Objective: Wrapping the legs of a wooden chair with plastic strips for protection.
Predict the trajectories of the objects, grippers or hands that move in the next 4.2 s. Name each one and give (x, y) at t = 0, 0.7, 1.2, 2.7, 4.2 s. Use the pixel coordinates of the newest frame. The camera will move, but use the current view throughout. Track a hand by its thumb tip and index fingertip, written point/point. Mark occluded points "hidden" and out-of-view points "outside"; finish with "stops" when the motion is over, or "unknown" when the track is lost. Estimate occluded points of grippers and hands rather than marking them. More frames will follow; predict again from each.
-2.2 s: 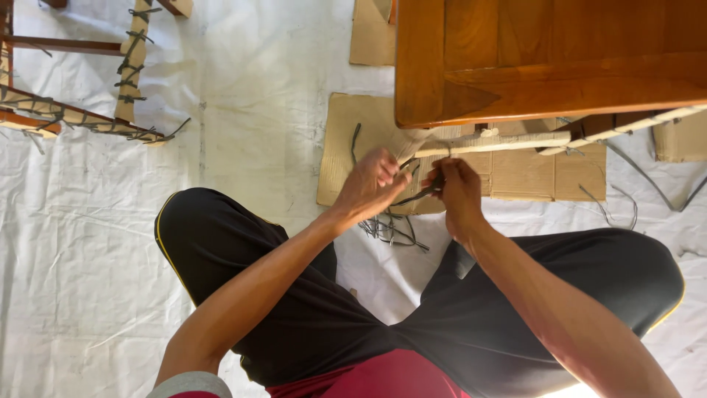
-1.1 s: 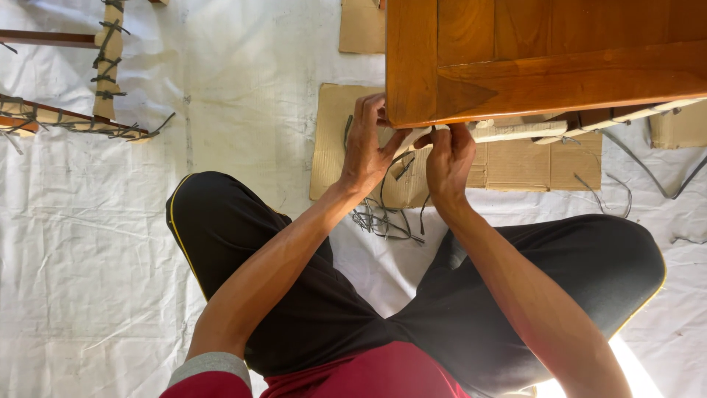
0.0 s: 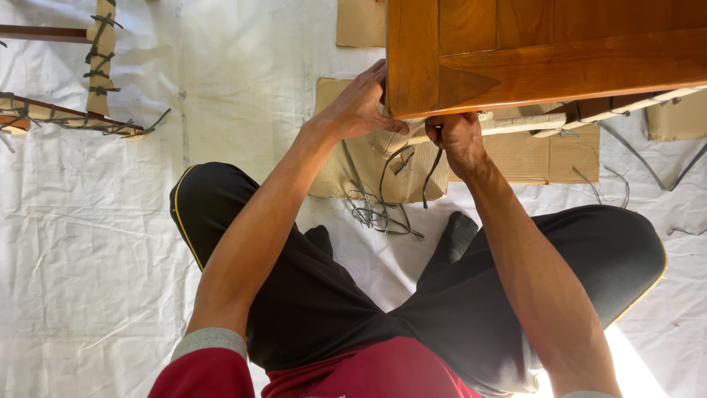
dark grey plastic strip: (437, 153) (445, 155) (428, 122) (387, 121) (402, 118)
left hand: (411, 139)/(415, 61) (413, 137)/(408, 75) (413, 125)/(378, 86) (396, 149)/(390, 149) (379, 110)/(380, 114)
right hand: (437, 101)/(435, 123) (445, 93)/(434, 111) (433, 130)/(437, 115) (402, 130)/(399, 116) (413, 131)/(421, 137)

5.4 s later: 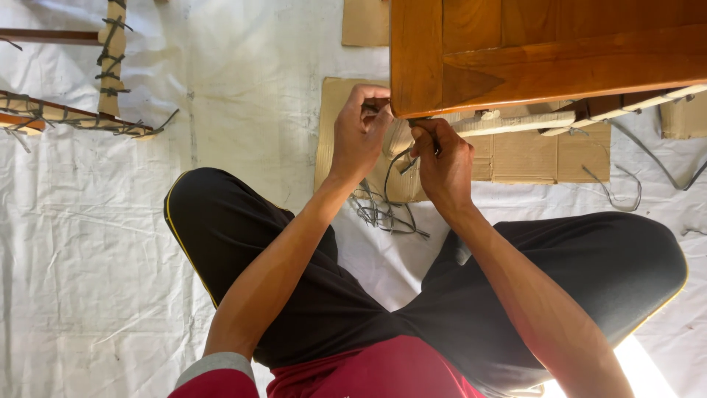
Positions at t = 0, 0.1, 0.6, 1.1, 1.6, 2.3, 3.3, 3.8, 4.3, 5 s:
left hand: (390, 105)/(386, 99) (396, 110)/(391, 99) (393, 116)/(388, 114) (401, 118)/(401, 123) (401, 118)/(402, 128) (400, 123)/(394, 122) (401, 123)/(394, 122) (401, 124)/(395, 116) (397, 115)/(394, 115) (394, 108)/(393, 106)
right hand: (416, 129)/(414, 131) (415, 128)/(412, 128) (417, 127)/(410, 137) (407, 138)/(397, 145) (403, 131)/(395, 136) (417, 121)/(405, 134) (413, 121)/(408, 134) (415, 121)/(408, 129) (420, 119)/(411, 128) (432, 122)/(421, 129)

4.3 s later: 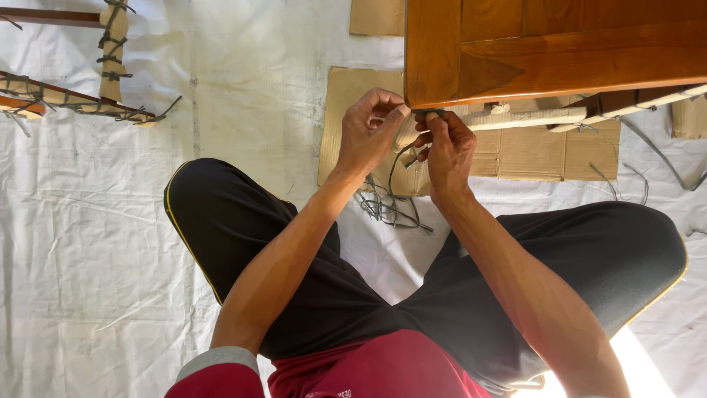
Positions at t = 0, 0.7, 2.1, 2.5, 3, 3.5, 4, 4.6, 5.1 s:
dark grey plastic strip: (393, 167) (393, 167) (430, 170) (436, 117) (404, 111) (394, 132) (387, 123) (398, 116) (402, 126)
left hand: (406, 110)/(403, 110) (403, 102)/(402, 101) (379, 102)/(385, 89) (392, 89)/(398, 80) (384, 117)/(384, 115) (383, 132)/(382, 132) (400, 151)/(400, 150) (385, 122)/(394, 112) (401, 115)/(399, 133)
right hand: (430, 115)/(419, 124) (441, 118)/(430, 125) (448, 97)/(450, 88) (448, 99)/(445, 96) (433, 122)/(424, 118) (411, 127)/(412, 119) (405, 127)/(404, 115) (402, 130)/(399, 123) (408, 128)/(409, 125)

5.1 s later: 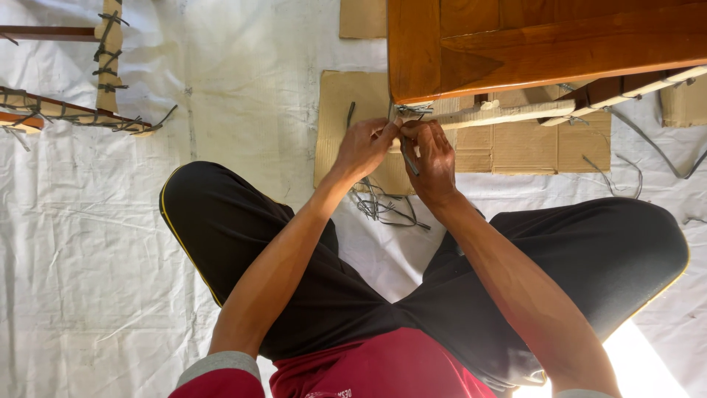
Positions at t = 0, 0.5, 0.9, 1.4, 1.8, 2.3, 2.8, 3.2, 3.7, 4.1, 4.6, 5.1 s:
dark grey plastic strip: (400, 135) (400, 133) (399, 130) (404, 117) (406, 116) (406, 115) (409, 116) (404, 125) (411, 130) (405, 124) stops
left hand: (399, 122)/(397, 140) (397, 134)/(392, 129) (393, 126)/(397, 134) (361, 103)/(365, 109) (363, 98)/(369, 106) (365, 87)/(370, 95) (398, 116)/(393, 115) (400, 116)/(401, 124) (398, 121)/(398, 126) (395, 123)/(393, 125) (398, 127)/(396, 120) (386, 113)/(384, 111)
right hand: (406, 136)/(407, 132) (405, 136)/(407, 132) (403, 136)/(408, 135) (431, 128)/(434, 130) (435, 121)/(462, 110) (423, 121)/(422, 133) (422, 127)/(416, 133) (408, 139)/(398, 143) (407, 130)/(407, 131) (405, 129)/(403, 126) (407, 121)/(402, 125) (417, 124)/(409, 129)

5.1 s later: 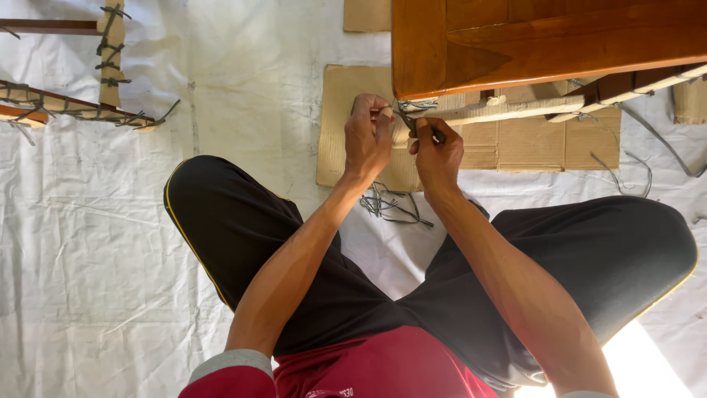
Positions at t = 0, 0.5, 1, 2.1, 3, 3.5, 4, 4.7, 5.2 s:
dark grey plastic strip: (354, 105) (354, 105) (354, 105) (481, 133) (389, 105) (386, 119) (385, 127) (390, 127) (391, 134)
left hand: (386, 109)/(384, 107) (363, 112)/(364, 105) (388, 178)/(374, 167) (414, 211)/(413, 213) (374, 109)/(378, 108) (376, 133)/(378, 131) (379, 139)/(379, 137) (390, 148)/(388, 148) (388, 139)/(389, 129)
right hand: (418, 119)/(410, 125) (462, 122)/(473, 112) (470, 139)/(473, 130) (481, 127)/(472, 129) (433, 119)/(429, 120) (401, 147)/(405, 145) (395, 144)/(396, 137) (397, 147)/(391, 131) (396, 145)/(396, 137)

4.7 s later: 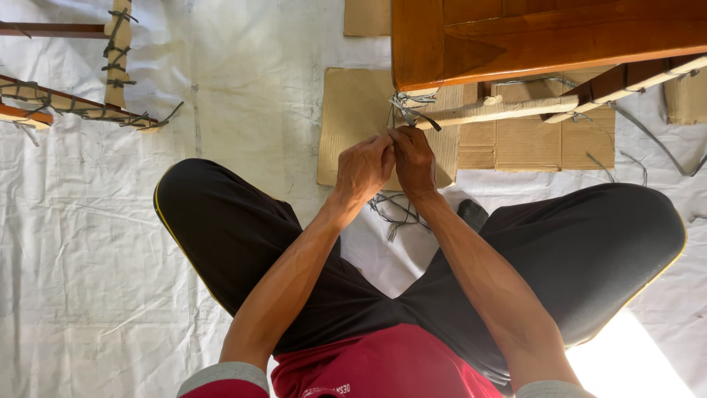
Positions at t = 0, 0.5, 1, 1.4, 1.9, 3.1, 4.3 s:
dark grey plastic strip: (390, 124) (391, 131) (394, 131) (389, 129) (398, 123) (405, 120) (400, 130)
left hand: (390, 145)/(388, 145) (388, 136)/(389, 127) (397, 127)/(392, 134) (387, 123)/(386, 125) (380, 108)/(378, 110) (394, 112)/(392, 109) (397, 123)/(400, 133)
right hand: (396, 144)/(391, 128) (396, 142)/(396, 134) (396, 141)/(402, 138) (397, 139)/(402, 141) (418, 138)/(418, 147) (415, 130)/(417, 129) (399, 136)/(396, 141)

